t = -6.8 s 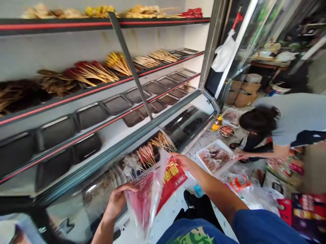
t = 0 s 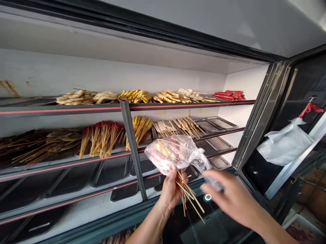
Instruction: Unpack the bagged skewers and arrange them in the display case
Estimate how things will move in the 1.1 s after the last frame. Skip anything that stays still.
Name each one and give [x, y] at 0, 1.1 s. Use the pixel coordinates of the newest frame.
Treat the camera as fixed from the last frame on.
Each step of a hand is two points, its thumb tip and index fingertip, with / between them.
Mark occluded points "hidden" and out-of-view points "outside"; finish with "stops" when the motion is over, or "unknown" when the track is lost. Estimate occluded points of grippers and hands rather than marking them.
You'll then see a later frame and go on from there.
clear bag of pale meat skewers: [172, 156] [191, 133]
left hand: [177, 165]/[178, 171] [206, 137]/[208, 137]
right hand: [213, 172]/[216, 168] [207, 147]/[205, 148]

